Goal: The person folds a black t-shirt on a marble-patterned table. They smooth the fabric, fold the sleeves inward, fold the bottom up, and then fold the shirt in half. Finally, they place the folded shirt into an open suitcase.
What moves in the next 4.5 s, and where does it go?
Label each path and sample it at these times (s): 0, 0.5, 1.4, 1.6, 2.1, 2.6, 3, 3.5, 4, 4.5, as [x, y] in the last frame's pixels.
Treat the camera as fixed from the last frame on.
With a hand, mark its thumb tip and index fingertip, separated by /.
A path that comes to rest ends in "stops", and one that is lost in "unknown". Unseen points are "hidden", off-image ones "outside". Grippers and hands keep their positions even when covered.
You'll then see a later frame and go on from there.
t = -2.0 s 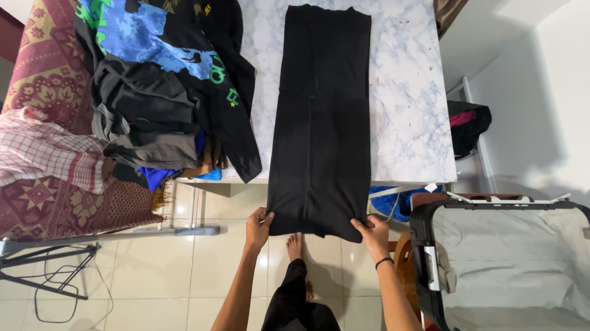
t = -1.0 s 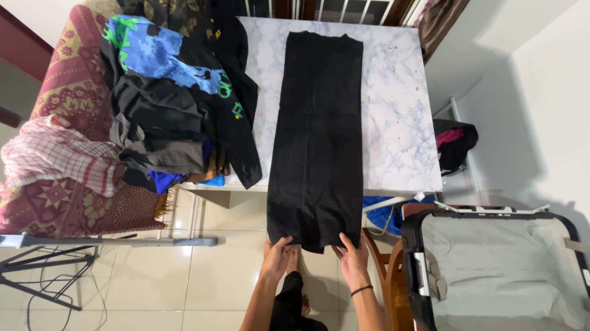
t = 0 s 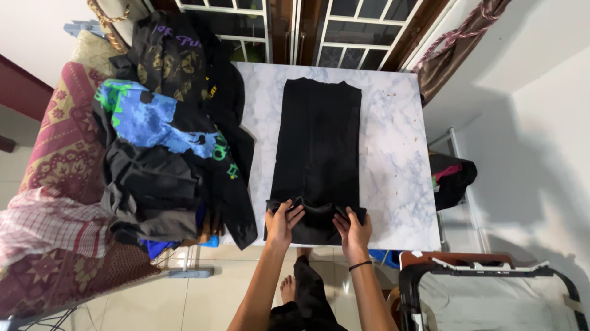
black t-shirt with purple print: [318, 165] [314, 149] [312, 151] [310, 147] [305, 147] [306, 145] [308, 146] [306, 147] [309, 151] [311, 150]
left hand: [288, 201]/[287, 202] [285, 170]/[285, 166] [269, 194]/[263, 190] [273, 210]/[262, 206] [270, 220]/[261, 214] [264, 215]/[260, 213] [263, 213]/[255, 213] stops
right hand: [351, 211]/[355, 208] [348, 177]/[348, 173] [344, 188]/[353, 180] [303, 173]/[303, 161] [276, 170]/[275, 165] [268, 157]/[275, 152] [268, 157]/[276, 150] [260, 178]/[259, 177] [273, 165]/[267, 172] [265, 170]/[263, 165]

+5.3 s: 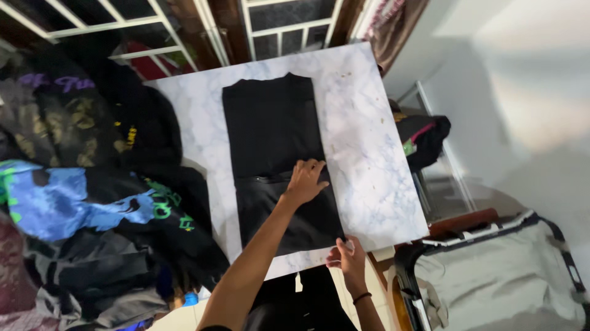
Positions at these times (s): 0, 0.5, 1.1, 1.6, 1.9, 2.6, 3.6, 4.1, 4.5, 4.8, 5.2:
left hand: [326, 183]/[324, 164] [320, 173]/[319, 163] [325, 170]/[320, 164] [318, 169]/[314, 157] [268, 182]/[258, 168] [272, 185]/[262, 168] [274, 216]/[258, 192] [272, 204]/[248, 181] [273, 204]/[250, 181] [278, 196]/[273, 174] [280, 198]/[275, 176]
right hand: [339, 241]/[339, 236] [340, 234]/[338, 232] [344, 234]/[343, 237] [338, 233]/[346, 231] [338, 235]/[343, 229] [338, 234]/[341, 230] [287, 209]/[290, 185] [284, 197]/[300, 169] [285, 197]/[301, 169] [280, 194]/[281, 173] [283, 194]/[282, 172]

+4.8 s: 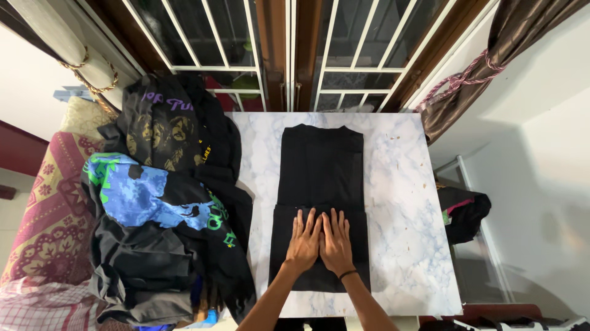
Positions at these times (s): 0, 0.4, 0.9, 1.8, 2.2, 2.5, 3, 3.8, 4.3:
left hand: [319, 236]/[319, 214] [321, 238]/[320, 217] [303, 233]/[294, 212] [303, 223]/[289, 201] [317, 242]/[315, 222] [318, 242]/[316, 220] [320, 239]/[317, 220] [323, 246]/[317, 229] [311, 259]/[310, 238]
right hand: [322, 234]/[327, 214] [324, 235]/[327, 214] [335, 234]/[348, 215] [336, 223]/[348, 202] [324, 241]/[326, 221] [324, 241]/[326, 220] [325, 238]/[329, 220] [325, 245]/[327, 226] [336, 250]/[338, 232]

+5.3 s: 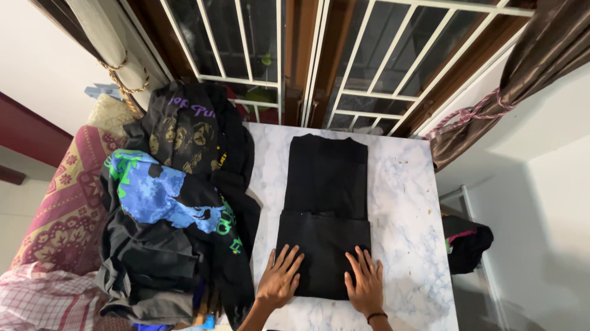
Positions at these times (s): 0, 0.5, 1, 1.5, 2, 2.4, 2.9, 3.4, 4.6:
left hand: [297, 276]/[299, 255] [299, 277]/[302, 256] [302, 285]/[300, 265] [309, 274]/[299, 250] [314, 249]/[304, 226] [318, 243]/[312, 220] [304, 234]/[293, 212] [289, 248]/[276, 223] [271, 294]/[268, 295]
right hand: [347, 272]/[349, 253] [348, 275]/[350, 256] [344, 284]/[348, 267] [338, 272]/[351, 252] [335, 251]/[345, 233] [333, 244]/[340, 226] [344, 237]/[360, 220] [351, 255]/[368, 240] [365, 301]/[372, 301]

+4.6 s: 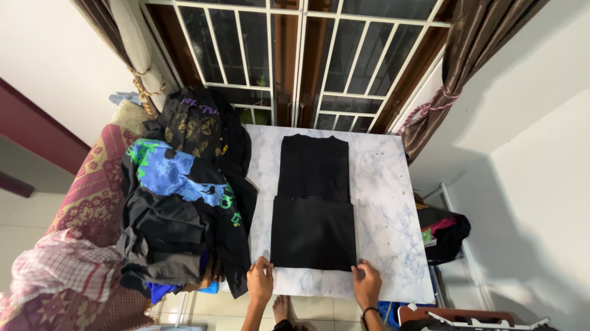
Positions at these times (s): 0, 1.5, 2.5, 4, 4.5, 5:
black t-shirt with purple print: [313, 201] [322, 223] [325, 203] [318, 197] stops
left hand: [270, 265]/[267, 265] [272, 289]/[277, 276] [287, 196]/[283, 193] [287, 171]/[281, 166] [319, 186]/[317, 173] [304, 182]/[291, 164]
right hand: [353, 265]/[359, 264] [368, 295]/[367, 286] [375, 207]/[382, 205] [356, 181]/[364, 173] [321, 187]/[323, 172] [334, 186]/[350, 171]

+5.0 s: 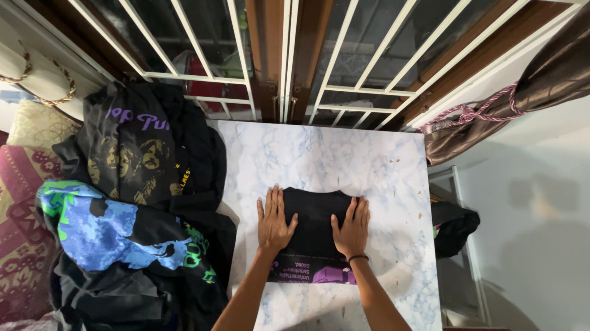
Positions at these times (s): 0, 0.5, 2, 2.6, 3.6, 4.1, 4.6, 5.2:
left hand: [296, 214]/[278, 190] [297, 213]/[280, 187] [310, 264]/[308, 242] [295, 272]/[294, 248] [311, 245]/[305, 225] [310, 225]/[305, 204] [295, 214]/[279, 192] [321, 243]/[321, 223]
right hand: [334, 216]/[355, 197] [336, 214]/[356, 195] [322, 261]/[325, 241] [339, 274]/[341, 252] [322, 252]/[324, 233] [316, 226]/[324, 205] [332, 219]/[353, 201] [322, 239]/[330, 221]

